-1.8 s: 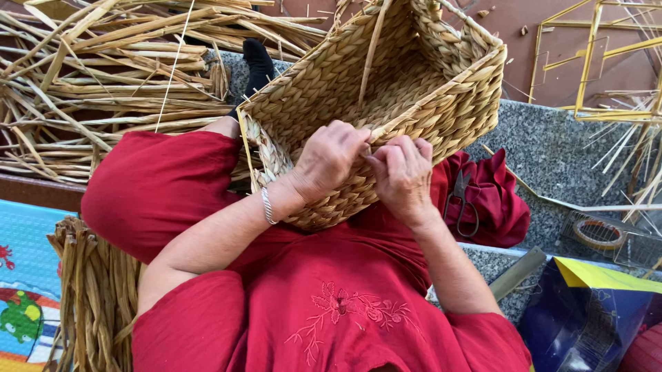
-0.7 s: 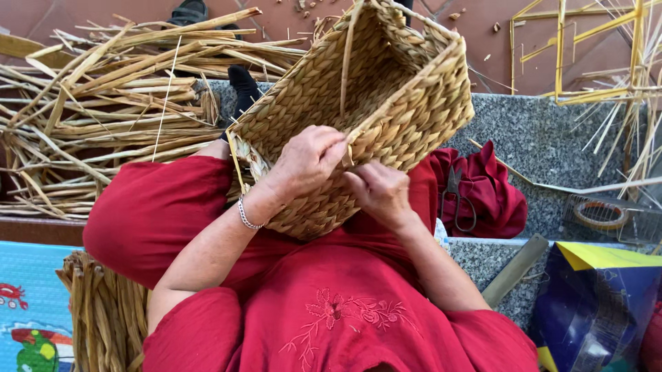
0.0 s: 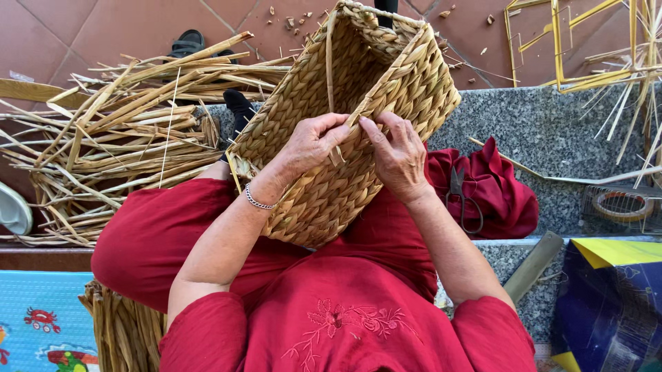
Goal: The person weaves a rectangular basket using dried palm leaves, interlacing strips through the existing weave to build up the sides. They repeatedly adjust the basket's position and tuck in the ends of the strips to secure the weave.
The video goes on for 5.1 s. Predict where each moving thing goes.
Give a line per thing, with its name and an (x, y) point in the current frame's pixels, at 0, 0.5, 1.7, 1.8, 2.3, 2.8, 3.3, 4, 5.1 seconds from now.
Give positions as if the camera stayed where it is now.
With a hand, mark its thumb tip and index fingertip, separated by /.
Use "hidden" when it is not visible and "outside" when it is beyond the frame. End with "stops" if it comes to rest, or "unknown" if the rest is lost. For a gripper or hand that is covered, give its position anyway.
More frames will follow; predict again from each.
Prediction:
rectangular woven basket: (343, 124) (342, 124) (346, 128) (347, 128) (340, 128) (338, 126) (344, 126) (353, 131) (385, 119)
left hand: (345, 130)/(353, 119) (350, 124)/(353, 104) (355, 118)/(355, 107) (354, 120)/(353, 108) (346, 118)/(351, 127) (342, 117)/(350, 127) (351, 122)/(354, 106) (325, 147)/(326, 150) (358, 129)/(352, 122)
right hand: (381, 140)/(363, 119) (377, 143)/(361, 121) (385, 135)/(378, 108) (385, 141)/(369, 115) (380, 140)/(356, 115) (380, 136)/(357, 117) (405, 135)/(409, 114) (412, 148)/(423, 128) (422, 156)/(434, 142)

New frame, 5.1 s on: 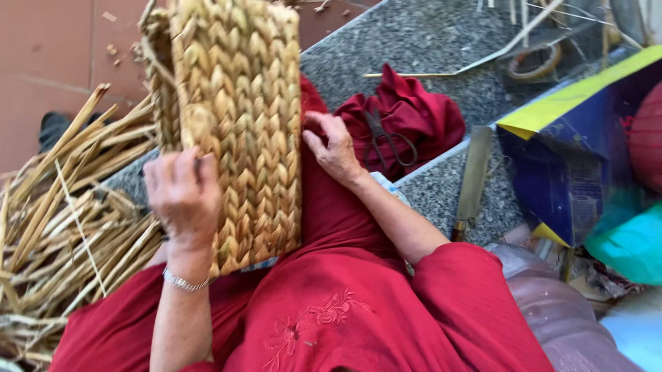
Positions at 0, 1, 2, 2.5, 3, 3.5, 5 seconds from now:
rectangular woven basket: (228, 129) (213, 140) (195, 145) (193, 144) (189, 145) (183, 147) (183, 146)
long dried palm leaf strip: (496, 54) (467, 76) (293, 150) (283, 144) (276, 152) (277, 152) (264, 153)
left hand: (208, 154)/(193, 153) (176, 179)/(172, 176) (190, 156)/(194, 150) (192, 158)/(197, 155) (187, 159)/(190, 156) (184, 160)/(189, 158) (184, 161)/(186, 146)
right hand: (305, 133)/(308, 114) (401, 72)/(406, 78) (227, 155)/(218, 146) (212, 149)/(213, 145) (195, 158)/(214, 159) (202, 149)/(221, 155) (191, 161)/(199, 154)

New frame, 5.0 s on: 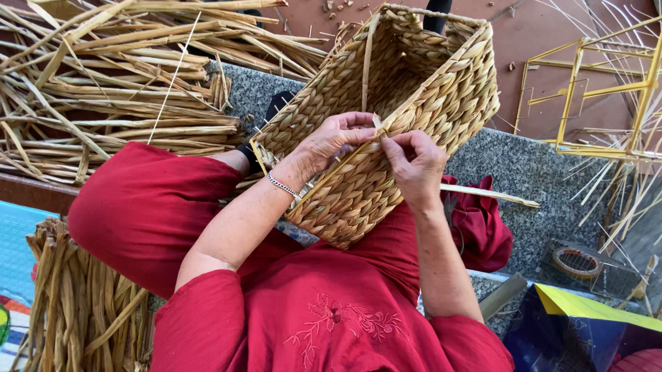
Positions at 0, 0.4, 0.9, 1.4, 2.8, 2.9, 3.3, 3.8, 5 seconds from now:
long dried palm leaf strip: (460, 189) (460, 189) (460, 195) (452, 184) (357, 150) (359, 109) (209, 33) (156, 5) (97, 34)
left hand: (370, 132)/(374, 123) (370, 133)/(377, 128) (375, 135)/(377, 128) (381, 138)/(378, 139) (369, 118)/(372, 136) (356, 102)/(363, 111) (201, 1)/(215, 17) outside outside
right hand: (384, 140)/(392, 141) (396, 152)/(401, 149) (396, 153)/(402, 152) (428, 166)/(434, 168) (385, 132)/(388, 123) (383, 132)/(386, 127) (382, 135)/(390, 124) (386, 135)/(401, 127) (389, 134)/(405, 131)

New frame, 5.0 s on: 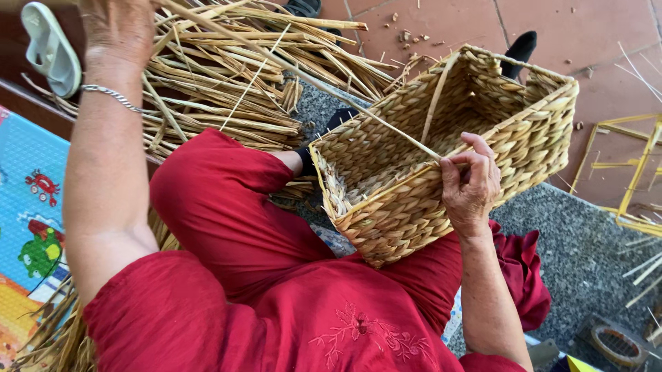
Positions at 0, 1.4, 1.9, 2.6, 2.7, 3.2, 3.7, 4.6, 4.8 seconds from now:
long dried palm leaf strip: (207, 26) (343, 91) (342, 92) (340, 101) (338, 88) (336, 85) (341, 67) (390, 82) (415, 121)
left hand: outside (415, 153)/(415, 137) (423, 160)/(424, 150) (417, 165)/(427, 152) (421, 167)/(428, 156) (421, 158)/(427, 153) (424, 162)/(428, 147) (426, 159)/(405, 123) (423, 159)/(404, 118)
right hand: (441, 159)/(457, 160) (439, 158)/(447, 160) (437, 159)/(448, 160) (439, 160)/(447, 162) (438, 160)/(446, 162) (438, 159)/(448, 162) (437, 160)/(449, 163) (451, 201)/(451, 201) (468, 272)/(472, 277)

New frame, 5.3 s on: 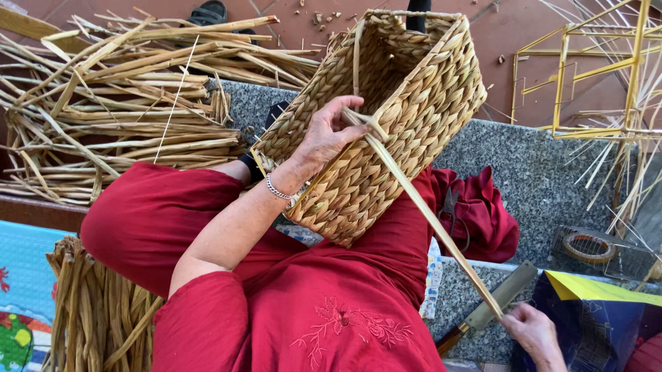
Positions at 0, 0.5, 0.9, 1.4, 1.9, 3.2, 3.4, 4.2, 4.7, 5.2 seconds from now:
long dried palm leaf strip: (419, 202) (450, 226) (459, 229) (454, 246) (434, 237) (398, 209) (385, 211) (401, 205) (395, 214) (416, 213)
left hand: (367, 130)/(362, 105) (368, 134)/(371, 131) (377, 129)/(364, 132) (368, 144)/(361, 143) (363, 149)/(365, 131) (371, 181)/(397, 162) (354, 199)/(381, 186) (360, 137)/(366, 126) (357, 128)/(358, 129) (357, 131)/(355, 107)
right hand: (500, 317)/(513, 322) (541, 318)/(553, 330) (402, 171)/(407, 162) (385, 182)/(395, 194) (386, 188)/(392, 202) (377, 132)/(376, 163) (370, 154)/(369, 161) (379, 147)/(382, 153) (373, 152)/(376, 154) (396, 169)/(396, 175)

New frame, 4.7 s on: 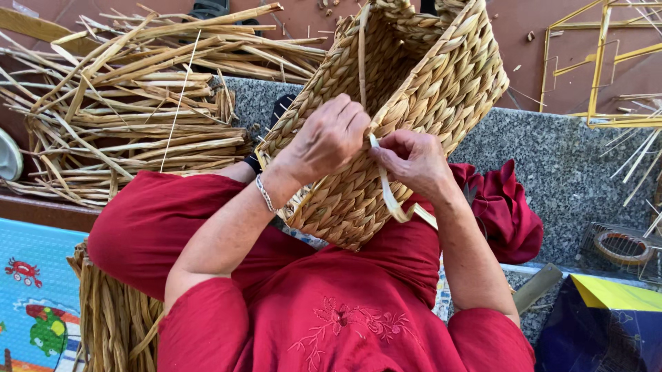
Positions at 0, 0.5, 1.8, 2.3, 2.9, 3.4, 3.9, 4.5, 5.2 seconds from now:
rectangular woven basket: (383, 118) (382, 117) (368, 148) (369, 151) (374, 151) (372, 154) (376, 137) (380, 135) (381, 134)
long dried palm leaf strip: (398, 212) (420, 211) (409, 231) (406, 211) (405, 211) (401, 210) (441, 203) (423, 209) (462, 235)
left hand: (357, 124)/(358, 125) (355, 128)/(353, 103) (377, 123)/(385, 114) (386, 123)/(386, 115) (388, 120)/(394, 115) (385, 120)/(389, 120) (360, 109)/(364, 108) (377, 133)/(381, 121) (386, 132)/(379, 128)
right hand: (374, 149)/(378, 150) (400, 165)/(400, 171) (408, 129)/(405, 124) (395, 127)/(402, 129) (401, 124)/(408, 130) (395, 130)/(404, 134) (410, 140)/(408, 136) (391, 134)/(402, 138) (396, 189)/(405, 189)

